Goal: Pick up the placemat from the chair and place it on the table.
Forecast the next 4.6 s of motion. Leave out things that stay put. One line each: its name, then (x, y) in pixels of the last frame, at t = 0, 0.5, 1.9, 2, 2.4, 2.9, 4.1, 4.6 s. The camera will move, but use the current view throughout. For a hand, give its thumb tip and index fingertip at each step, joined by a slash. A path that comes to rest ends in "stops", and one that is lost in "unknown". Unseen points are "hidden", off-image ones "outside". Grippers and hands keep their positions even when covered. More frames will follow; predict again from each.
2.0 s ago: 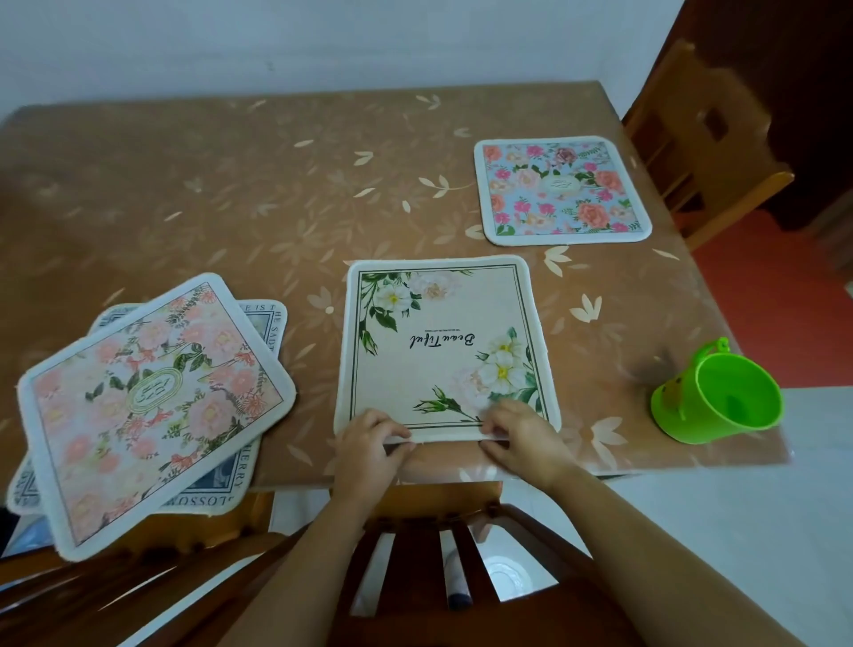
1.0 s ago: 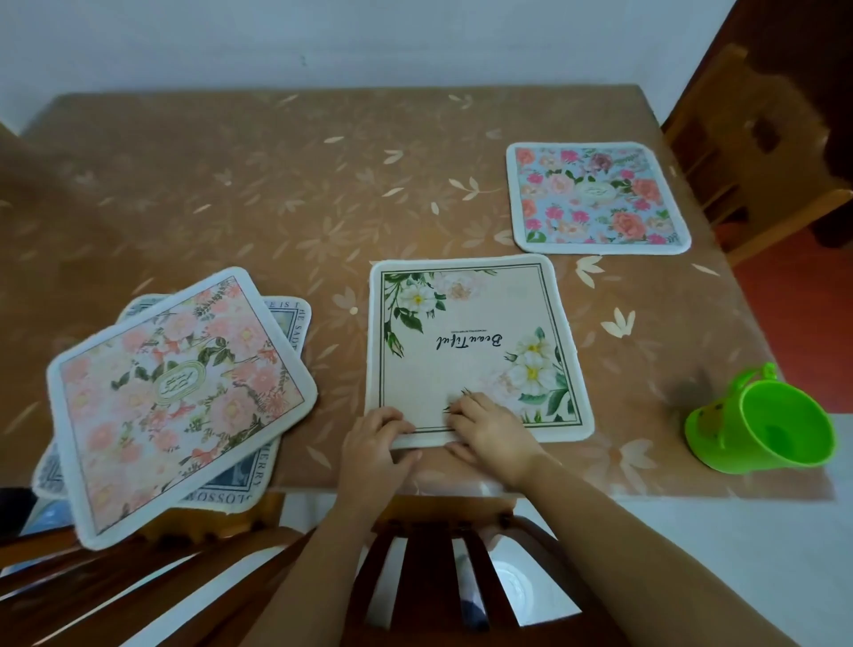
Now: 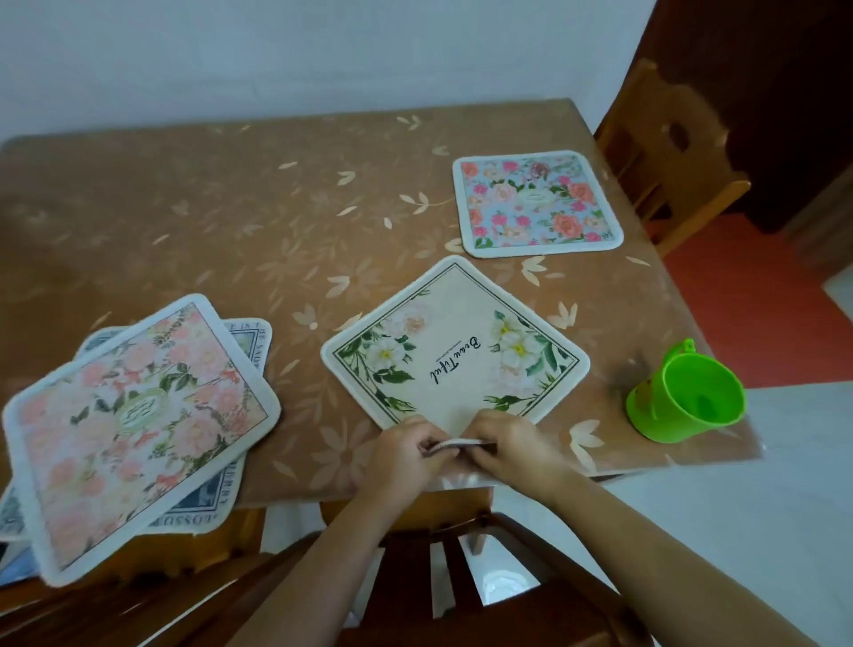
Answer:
cream 'Beautiful' placemat with white flowers: (456, 358) (465, 361) (435, 370) (442, 371) (461, 372) (471, 372) (412, 389) (424, 381)
left hand: (454, 448)/(450, 445) (444, 430)/(446, 430) (414, 439)/(413, 433) (436, 439)/(437, 434) (427, 462)/(434, 449) (455, 449)/(458, 438) (442, 449)/(444, 443) (408, 429)/(409, 426)
right hand: (470, 440)/(464, 440) (521, 437)/(519, 440) (482, 441)/(476, 436) (465, 443)/(458, 440) (503, 436)/(495, 435) (485, 448)/(478, 447) (480, 437)/(472, 433) (489, 431)/(485, 422)

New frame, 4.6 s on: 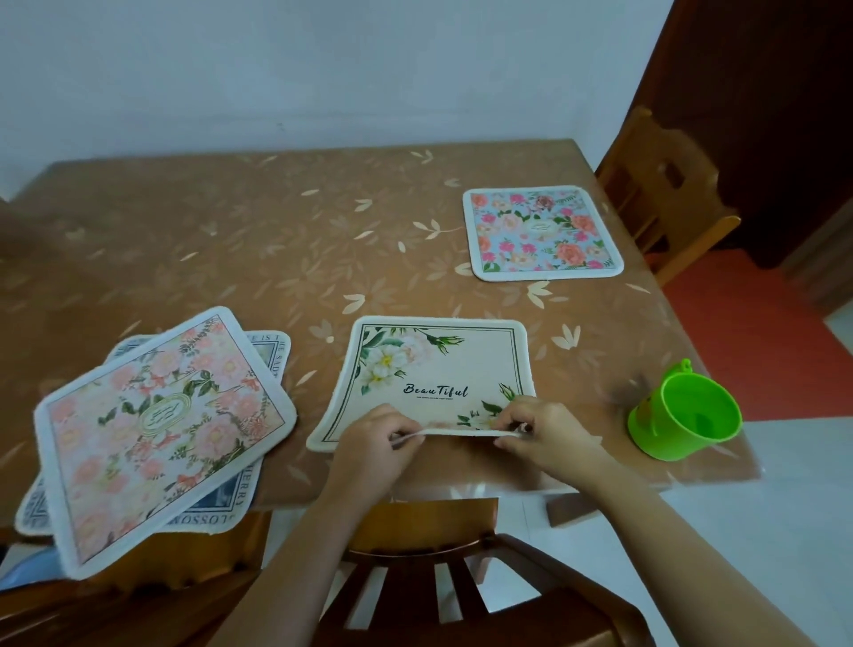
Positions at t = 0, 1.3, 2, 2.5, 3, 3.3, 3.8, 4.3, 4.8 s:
cream 'Beautiful' placemat with white flowers: (436, 390) (422, 295) (426, 368) stops
left hand: (421, 434)/(422, 431) (392, 318)/(391, 310) (393, 462)/(394, 456) (390, 461)/(391, 458) (385, 465)/(389, 463) (385, 465)/(389, 463) (367, 461)/(361, 439) (411, 429)/(401, 401) (409, 339)/(398, 313)
right hand: (497, 438)/(492, 430) (484, 312)/(482, 306) (484, 460)/(485, 451) (485, 453)/(487, 453) (484, 457)/(486, 456) (482, 459)/(487, 455) (489, 461)/(494, 422) (436, 428)/(439, 385) (432, 321)/(436, 294)

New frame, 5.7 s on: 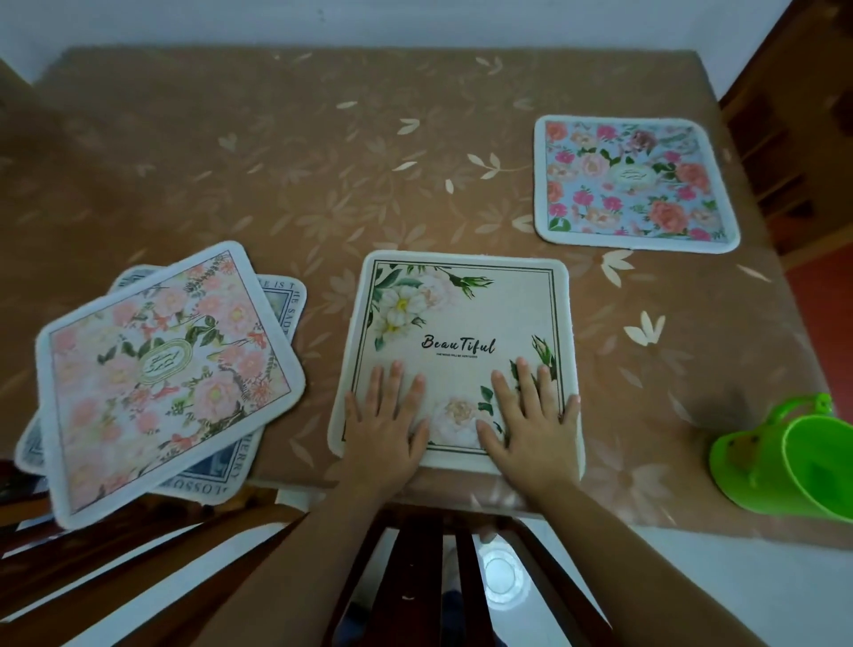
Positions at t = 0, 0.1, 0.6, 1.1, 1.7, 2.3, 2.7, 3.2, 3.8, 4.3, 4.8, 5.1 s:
pink floral placemat with grey backing: (165, 360) (165, 360) (165, 360) (165, 360) (168, 359) (154, 361) (61, 376) outside outside outside outside outside
left hand: (425, 421)/(417, 381) (427, 435)/(416, 397) (343, 462)/(338, 418) (51, 517)/(60, 473) (137, 495)/(128, 453) (81, 469)/(93, 461) outside outside outside outside outside outside
right hand: (482, 417)/(498, 368) (476, 427)/(495, 378) (393, 458)/(401, 416) (148, 520)/(170, 464) (145, 473)/(160, 429) (142, 471)/(143, 443) (26, 438)/(12, 435) outside outside outside outside outside

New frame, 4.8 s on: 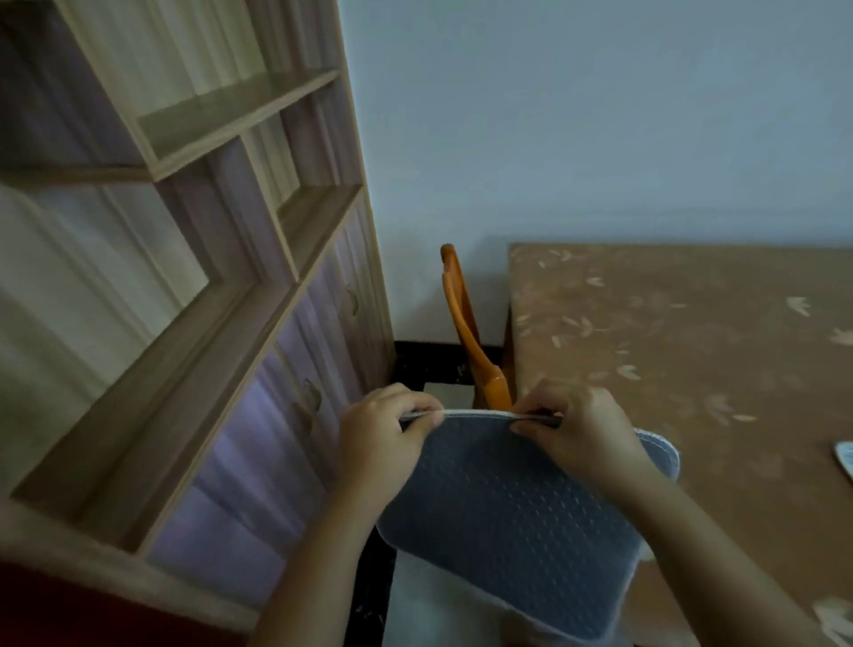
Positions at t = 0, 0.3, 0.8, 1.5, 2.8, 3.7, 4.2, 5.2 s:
pink floral placemat with grey backing: (520, 514) (453, 379) (433, 290) (527, 201) (637, 278) (615, 294) (613, 289) (606, 267)
left hand: (437, 412)/(442, 411) (410, 325)/(416, 325) (420, 228)/(421, 227) (539, 139)/(540, 138) (607, 293)/(611, 293) (548, 308)/(552, 306) (549, 304)/(554, 302) (556, 296)/(559, 295)
right hand: (515, 428)/(509, 417) (482, 347)/(477, 338) (481, 247)/(477, 242) (581, 162)/(580, 156) (620, 328)/(625, 328) (559, 337)/(562, 334) (559, 343)/(563, 340) (560, 322)/(565, 316)

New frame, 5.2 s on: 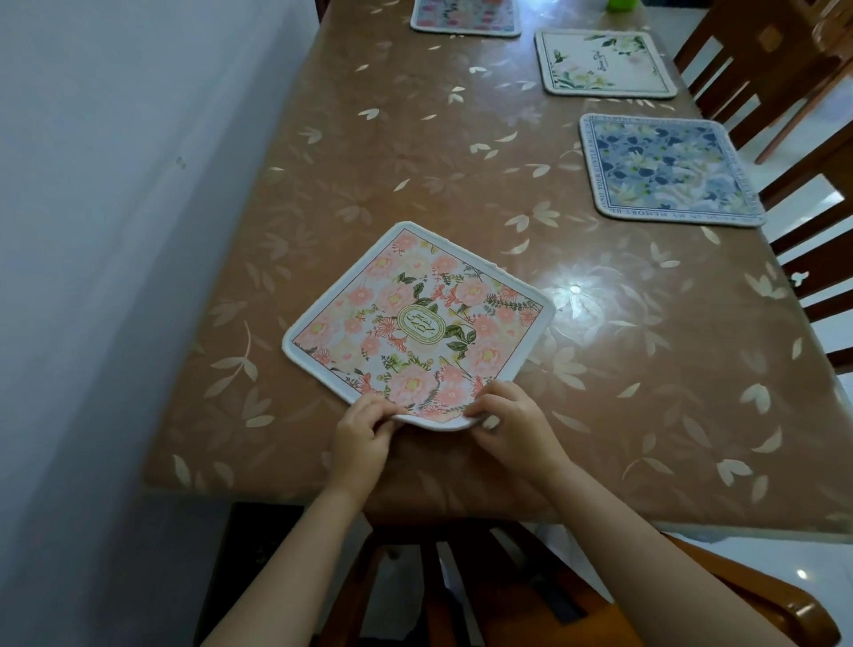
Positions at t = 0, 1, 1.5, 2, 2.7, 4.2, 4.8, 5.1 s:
pink floral placemat with grey backing: (421, 323) (388, 342) (486, 337) (484, 340) (461, 356) stops
left hand: (394, 420)/(401, 414) (339, 474)/(342, 464) (402, 427)/(403, 419) (401, 444)/(400, 436) (380, 472)/(376, 463) (431, 467)/(415, 404) (449, 358)/(441, 319) (435, 305)/(436, 275)
right hand: (475, 428)/(472, 417) (446, 418)/(449, 414) (506, 435)/(512, 435) (546, 447)/(544, 442) (531, 469)/(533, 469) (511, 475)/(519, 407) (462, 377)/(474, 323) (468, 316)/(480, 275)

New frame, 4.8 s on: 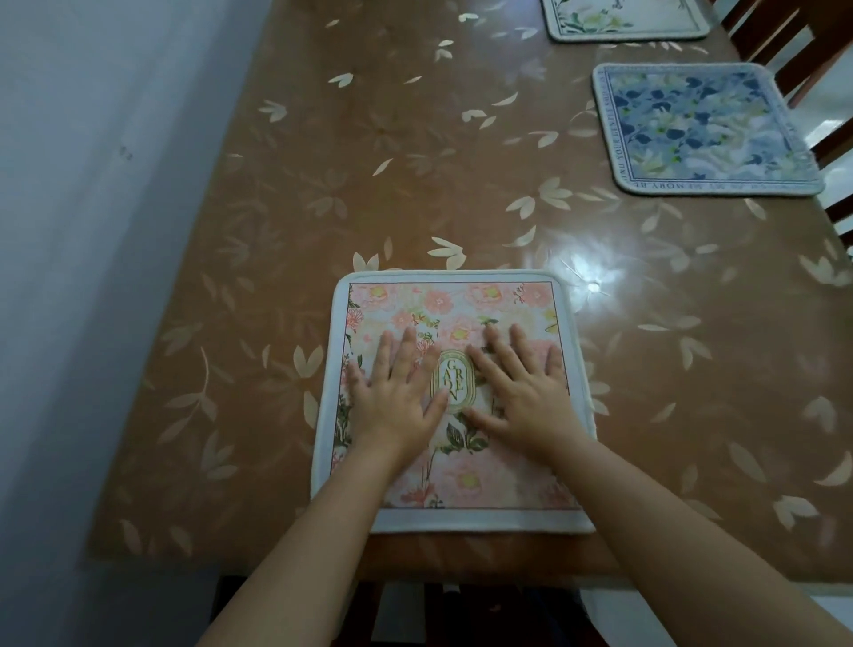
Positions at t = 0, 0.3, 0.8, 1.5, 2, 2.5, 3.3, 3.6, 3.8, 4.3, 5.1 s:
left hand: (444, 383)/(433, 335) (425, 316)/(425, 278) (428, 388)/(406, 332) (437, 491)/(413, 423) (553, 500)/(543, 460) outside outside outside outside outside outside
right hand: (461, 407)/(472, 338) (465, 327)/(478, 275) (490, 404)/(506, 339) (486, 509)/(504, 430) (621, 503)/(622, 453) outside outside outside outside outside outside

